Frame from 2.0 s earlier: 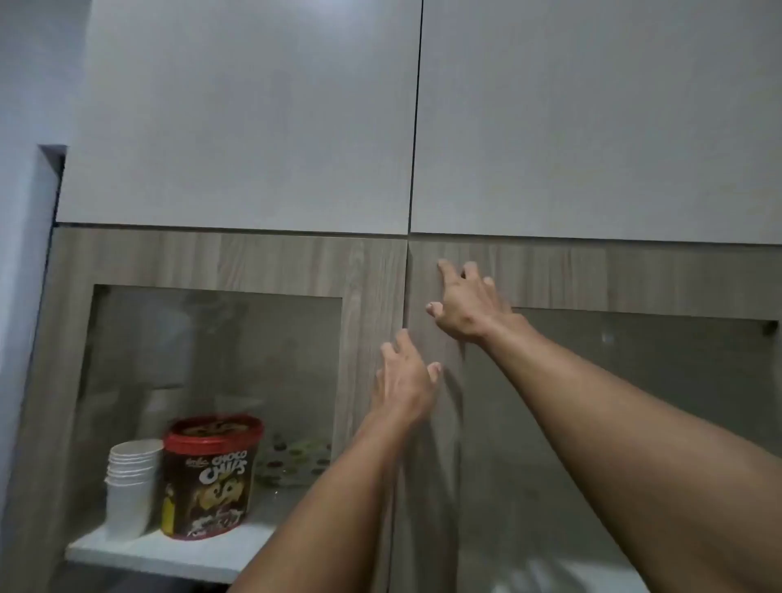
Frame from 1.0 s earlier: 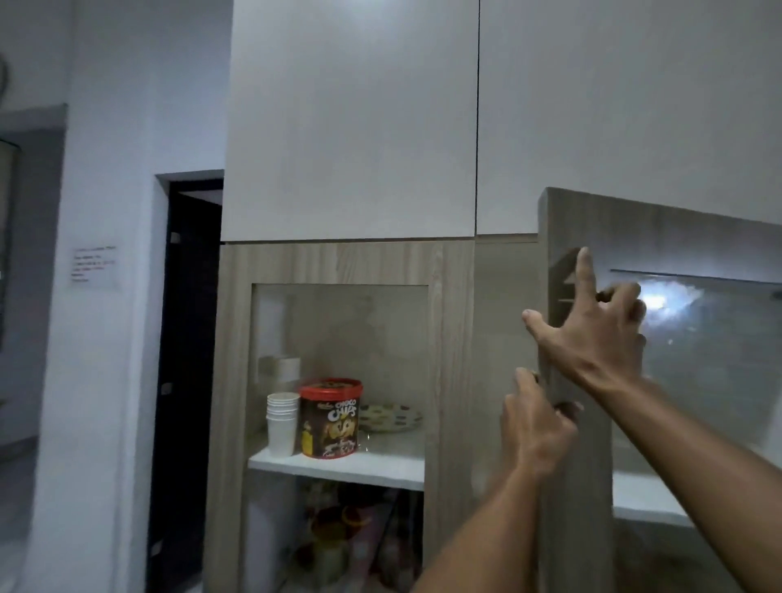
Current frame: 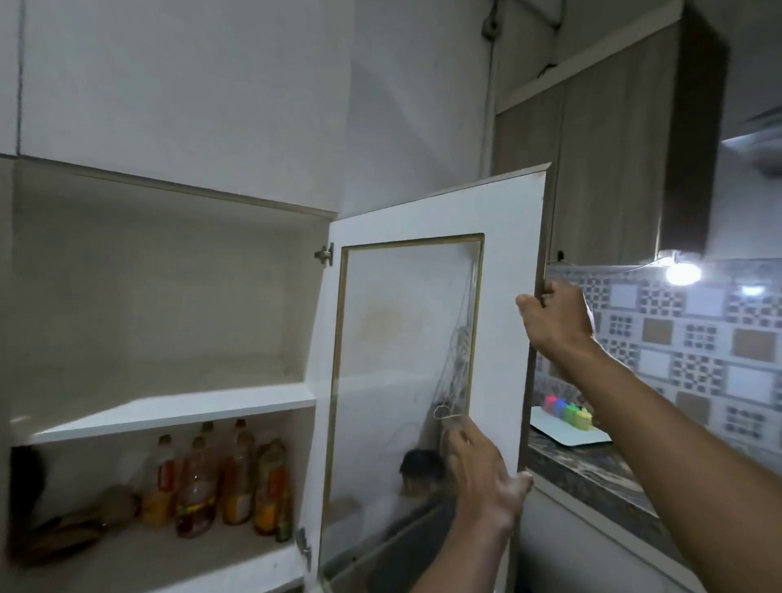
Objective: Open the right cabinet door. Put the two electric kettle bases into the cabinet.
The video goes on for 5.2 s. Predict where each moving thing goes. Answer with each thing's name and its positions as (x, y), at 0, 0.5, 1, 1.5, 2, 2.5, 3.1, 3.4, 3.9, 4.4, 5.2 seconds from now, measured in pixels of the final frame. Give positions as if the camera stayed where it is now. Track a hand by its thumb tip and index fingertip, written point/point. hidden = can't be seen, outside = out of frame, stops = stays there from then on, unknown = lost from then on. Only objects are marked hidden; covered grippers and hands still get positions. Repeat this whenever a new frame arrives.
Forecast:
wood-framed glass cabinet door: (415, 410) (408, 414) (379, 372) stops
round black kettle base: hidden hidden hidden outside outside outside outside outside outside outside (155, 375)
round black kettle base: hidden hidden hidden outside outside outside outside outside outside (6, 457) (248, 381)
left hand: (533, 472)/(466, 412) (550, 461)/(498, 416) (316, 443)/(298, 425) outside outside outside unknown
right hand: (520, 295)/(521, 294) (546, 306)/(543, 300) (379, 394)/(390, 368) outside outside outside outside outside outside outside/(31, 436) (217, 405)/(257, 372)

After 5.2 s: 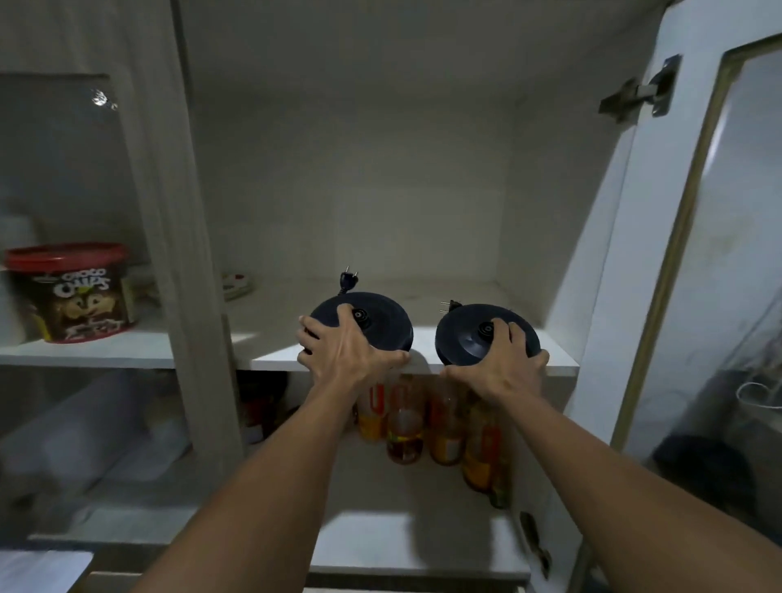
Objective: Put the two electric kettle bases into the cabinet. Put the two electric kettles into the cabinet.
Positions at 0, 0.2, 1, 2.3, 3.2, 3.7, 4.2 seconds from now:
round black kettle base: (362, 323) (367, 305) (374, 304) hidden hidden (376, 312) (376, 312)
round black kettle base: (486, 335) (469, 316) (448, 306) hidden hidden (444, 315) (444, 315)
steel electric kettle: hidden hidden hidden hidden hidden outside (166, 458)
steel electric kettle: outside outside outside outside outside outside (450, 417)
left hand: (411, 351)/(350, 313) (406, 326)/(354, 296) (401, 314)/(358, 298) unknown
right hand: (443, 365)/(496, 319) (431, 342)/(475, 305) (420, 321)/(464, 291) unknown

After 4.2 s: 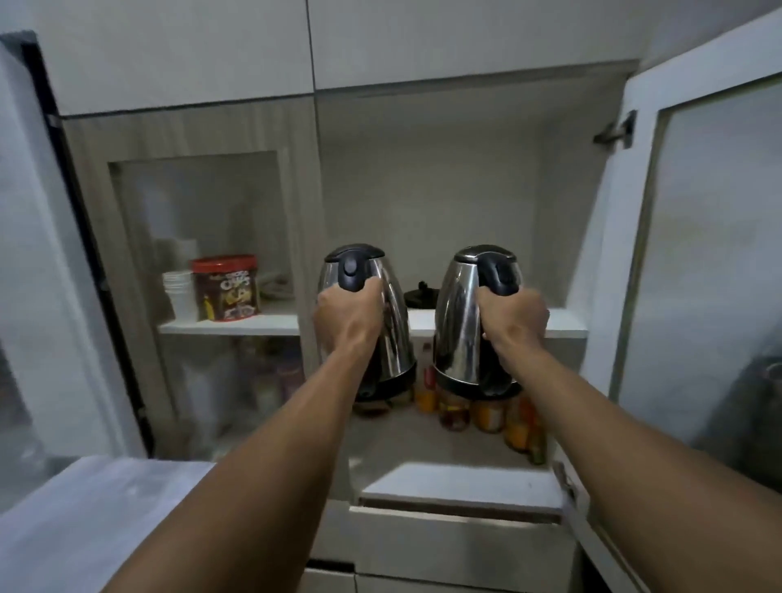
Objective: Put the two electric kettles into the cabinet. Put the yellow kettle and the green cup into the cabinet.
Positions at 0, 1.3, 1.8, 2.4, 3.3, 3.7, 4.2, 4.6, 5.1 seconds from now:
round black kettle base: (423, 297) (423, 297) (423, 297) (431, 299) (452, 291) (453, 292) (442, 292) stops
round black kettle base: (480, 298) (480, 298) (480, 298) (475, 298) (486, 284) (489, 286) (496, 283) stops
steel electric kettle: (365, 322) (424, 258) (429, 257) (423, 260) (443, 254) stops
steel electric kettle: (480, 322) (490, 258) (487, 262) (487, 264) (498, 257) stops
left hand: (372, 278)/(376, 296) (432, 239)/(431, 248) (433, 243)/(432, 254) (432, 277)/(421, 278) (454, 280)/(443, 272) (458, 283)/(439, 277) (428, 294)/(412, 283) (269, 354)/(233, 332) outside
right hand: (479, 289)/(481, 296) (493, 240)/(498, 248) (486, 247)/(488, 251) (476, 290)/(498, 290) (488, 280)/(510, 271) (490, 283)/(516, 279) (458, 291)/(467, 290) (308, 348)/(314, 339) outside

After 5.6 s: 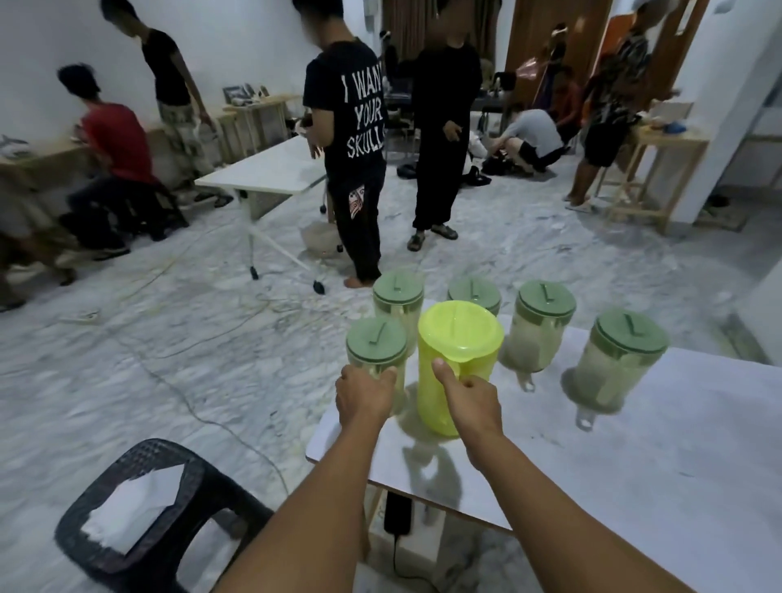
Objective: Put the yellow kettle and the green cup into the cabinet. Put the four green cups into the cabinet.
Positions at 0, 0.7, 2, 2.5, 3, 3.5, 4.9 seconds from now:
yellow plastic pitcher: (457, 364) (656, 438) hidden hidden hidden hidden hidden
green lidded cup: (376, 361) (480, 378) hidden hidden hidden hidden hidden
left hand: (391, 365)/(358, 374) (510, 339)/(484, 365) unknown
right hand: (439, 356)/(442, 391) (669, 395)/(632, 436) unknown

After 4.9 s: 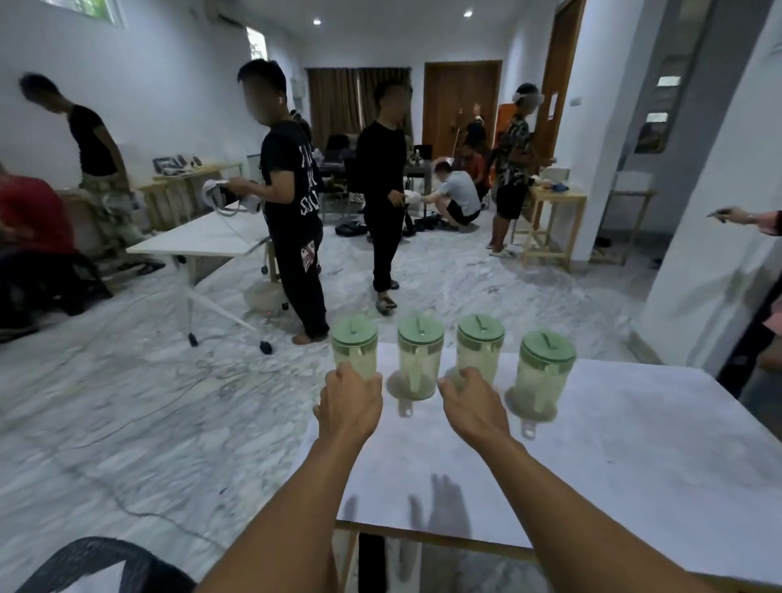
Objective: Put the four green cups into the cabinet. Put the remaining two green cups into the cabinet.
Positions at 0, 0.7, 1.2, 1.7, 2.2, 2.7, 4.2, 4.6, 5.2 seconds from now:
green lidded cup: (354, 351) (358, 343) (377, 326) outside hidden hidden hidden hidden hidden
green lidded cup: (419, 356) (421, 342) (480, 350) hidden hidden hidden hidden hidden hidden
left hand: (374, 374)/(349, 371) (368, 350)/(362, 362) (400, 299)/(390, 319) outside unknown
right hand: (444, 377)/(460, 374) (404, 354)/(410, 369) (463, 328)/(465, 348) unknown

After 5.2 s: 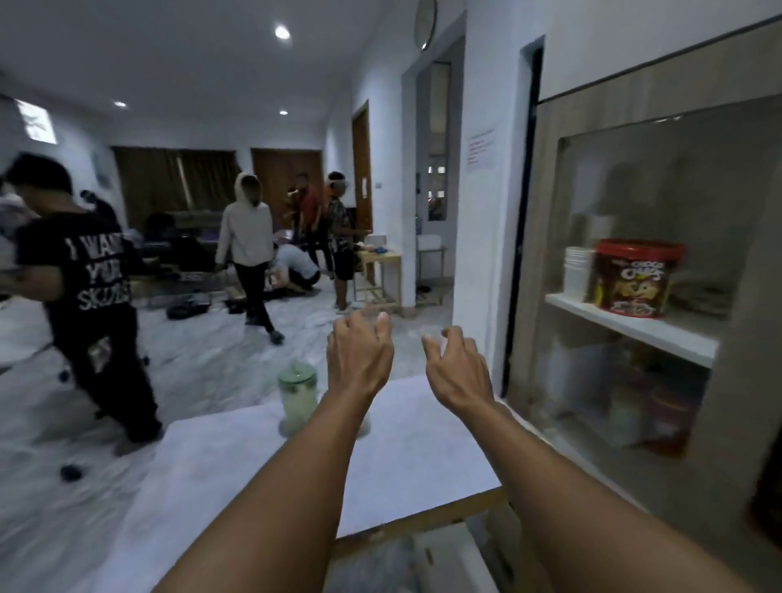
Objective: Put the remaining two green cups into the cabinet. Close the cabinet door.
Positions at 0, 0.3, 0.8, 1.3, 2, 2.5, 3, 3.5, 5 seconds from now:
green lidded cup: (298, 394) (298, 394) (298, 394) (303, 381) (346, 362) (680, 316) outside outside outside
green lidded cup: (355, 396) (355, 396) (355, 396) (355, 387) (436, 374) outside outside outside outside
left hand: (380, 312)/(361, 316) (288, 358)/(275, 363) (304, 388)/(290, 392) (318, 389)/(311, 397) (358, 331)/(361, 347) (714, 268)/(709, 299) outside outside outside
right hand: (428, 333)/(442, 334) (346, 372)/(362, 372) (341, 391)/(363, 394) (345, 395)/(353, 405) (436, 353)/(432, 364) outside outside outside outside

